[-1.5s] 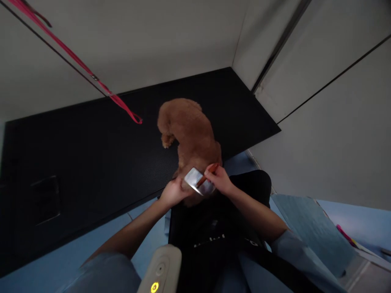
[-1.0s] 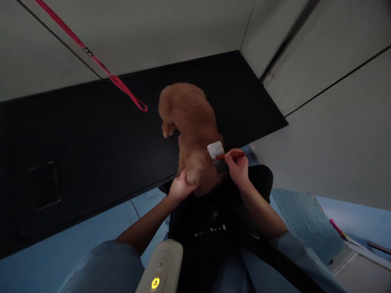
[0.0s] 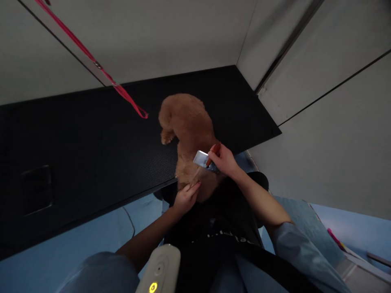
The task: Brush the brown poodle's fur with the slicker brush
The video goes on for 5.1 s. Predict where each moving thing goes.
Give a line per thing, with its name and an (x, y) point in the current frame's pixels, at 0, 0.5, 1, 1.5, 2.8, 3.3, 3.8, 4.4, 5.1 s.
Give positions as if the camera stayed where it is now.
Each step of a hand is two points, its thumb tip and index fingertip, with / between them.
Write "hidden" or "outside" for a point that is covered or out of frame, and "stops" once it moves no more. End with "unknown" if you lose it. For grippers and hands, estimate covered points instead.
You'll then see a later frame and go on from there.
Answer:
slicker brush with orange handle: (207, 160) (200, 170) (203, 145) (203, 144) (215, 137) (204, 105) (199, 104) (132, 159) (111, 196)
brown poodle: (193, 138) (192, 136) (193, 142) (183, 135) hidden hidden hidden (118, 86) (84, 132)
left hand: (195, 190)/(200, 183) (198, 193)/(201, 188) (192, 194)/(195, 182) (192, 160)/(185, 153) unknown
right hand: (207, 156)/(209, 156) (208, 159)/(209, 158) (203, 147)/(205, 146) (210, 134)/(212, 134) (227, 145)/(227, 145) (208, 145)/(209, 140) (208, 115)/(207, 113) (141, 159)/(149, 168) (139, 202)/(146, 210)

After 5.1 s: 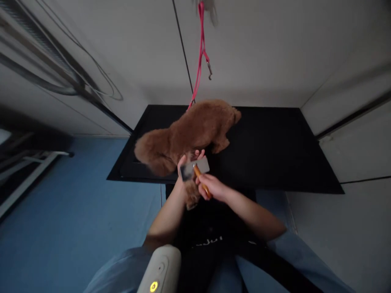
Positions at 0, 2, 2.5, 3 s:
slicker brush with orange handle: (197, 172) (208, 213) (227, 201) (232, 196)
brown poodle: (191, 132) hidden hidden (228, 148)
right hand: (197, 185)/(198, 193) (210, 215)/(214, 221) (222, 202)/(221, 206) (226, 199)/(225, 200)

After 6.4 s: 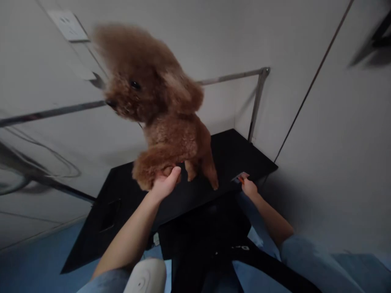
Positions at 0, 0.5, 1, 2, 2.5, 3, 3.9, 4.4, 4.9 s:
slicker brush with orange handle: (241, 178) (245, 177) (217, 184) (230, 174) (218, 170) (230, 196) (189, 188) (192, 178) (199, 161)
brown poodle: (171, 126) (209, 156) (205, 147) (207, 152) (192, 139) (216, 172) (196, 163) (193, 155) (191, 155)
left hand: (180, 165)/(174, 172) (216, 197)/(215, 200) (210, 191)/(206, 191) unknown
right hand: (242, 185)/(241, 181) (236, 175)/(233, 178) (216, 183)/(220, 190) (217, 180)/(220, 180) (206, 183)/(208, 181) (216, 197)/(218, 197) (195, 199)/(193, 193) (192, 185)/(190, 188) (203, 171)/(202, 175)

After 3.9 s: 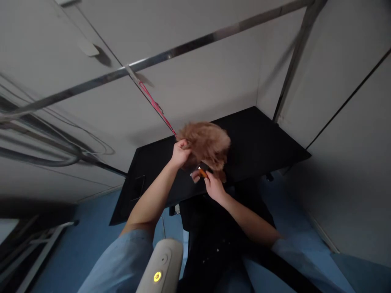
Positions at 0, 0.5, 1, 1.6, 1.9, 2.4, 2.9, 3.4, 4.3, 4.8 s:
slicker brush with orange handle: (200, 173) (203, 163) (210, 145) (224, 162) (227, 161) (210, 151) (205, 162) (213, 184) (216, 179) (222, 156)
brown poodle: (206, 148) (204, 138) (201, 138) (199, 138) (200, 137) stops
left hand: (193, 153)/(185, 153) (191, 125)/(196, 126) unknown
right hand: (206, 184)/(203, 178) (203, 170)/(202, 172) (214, 156)/(213, 160) (225, 163)/(225, 168) (225, 164)/(225, 165) (210, 161)/(210, 165) (203, 169)/(205, 173) (213, 185)/(214, 190) (219, 178)/(220, 180) (224, 167)/(223, 169)

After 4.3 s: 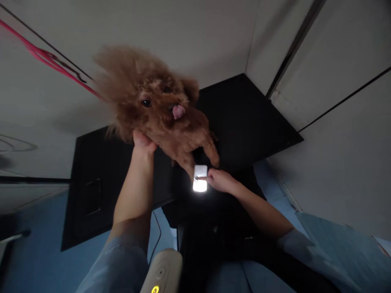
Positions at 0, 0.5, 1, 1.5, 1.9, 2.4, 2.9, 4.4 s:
slicker brush with orange handle: (201, 178) (207, 149) (214, 166) (192, 141) (195, 143) (210, 94) (217, 94) (203, 119)
brown poodle: (168, 118) (171, 122) (175, 126) (171, 124) (176, 123) (177, 129) (181, 133) (166, 128)
left hand: (143, 114)/(156, 108) (139, 110)/(154, 108) (142, 108)/(155, 106) (146, 111)/(155, 110) (161, 120)/(162, 115) (160, 116)/(158, 115) (209, 75)/(202, 90) (161, 76)/(156, 96)
right hand: (205, 177)/(206, 179) (210, 164)/(209, 165) (208, 168)/(209, 173) (198, 161)/(199, 166) (194, 151)/(197, 156) (193, 102)/(197, 102) (201, 104)/(201, 104) (177, 116)/(180, 123)

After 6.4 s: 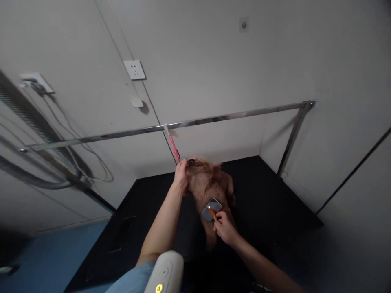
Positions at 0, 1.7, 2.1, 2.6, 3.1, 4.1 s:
slicker brush with orange handle: (212, 211) (192, 198) (201, 194) (218, 199) (207, 212) (225, 245)
brown poodle: (208, 187) (205, 187) (204, 192) (207, 193) (208, 190) (216, 193)
left hand: (187, 158)/(190, 160) (159, 196)/(167, 205) (159, 199)/(166, 208) (177, 201)/(184, 210) (198, 201)/(195, 201) (221, 207)/(221, 205)
right hand: (210, 217)/(213, 216) (206, 198)/(206, 198) (205, 194)/(205, 194) (220, 195)/(220, 197) (203, 212)/(204, 216) (213, 236)/(216, 242)

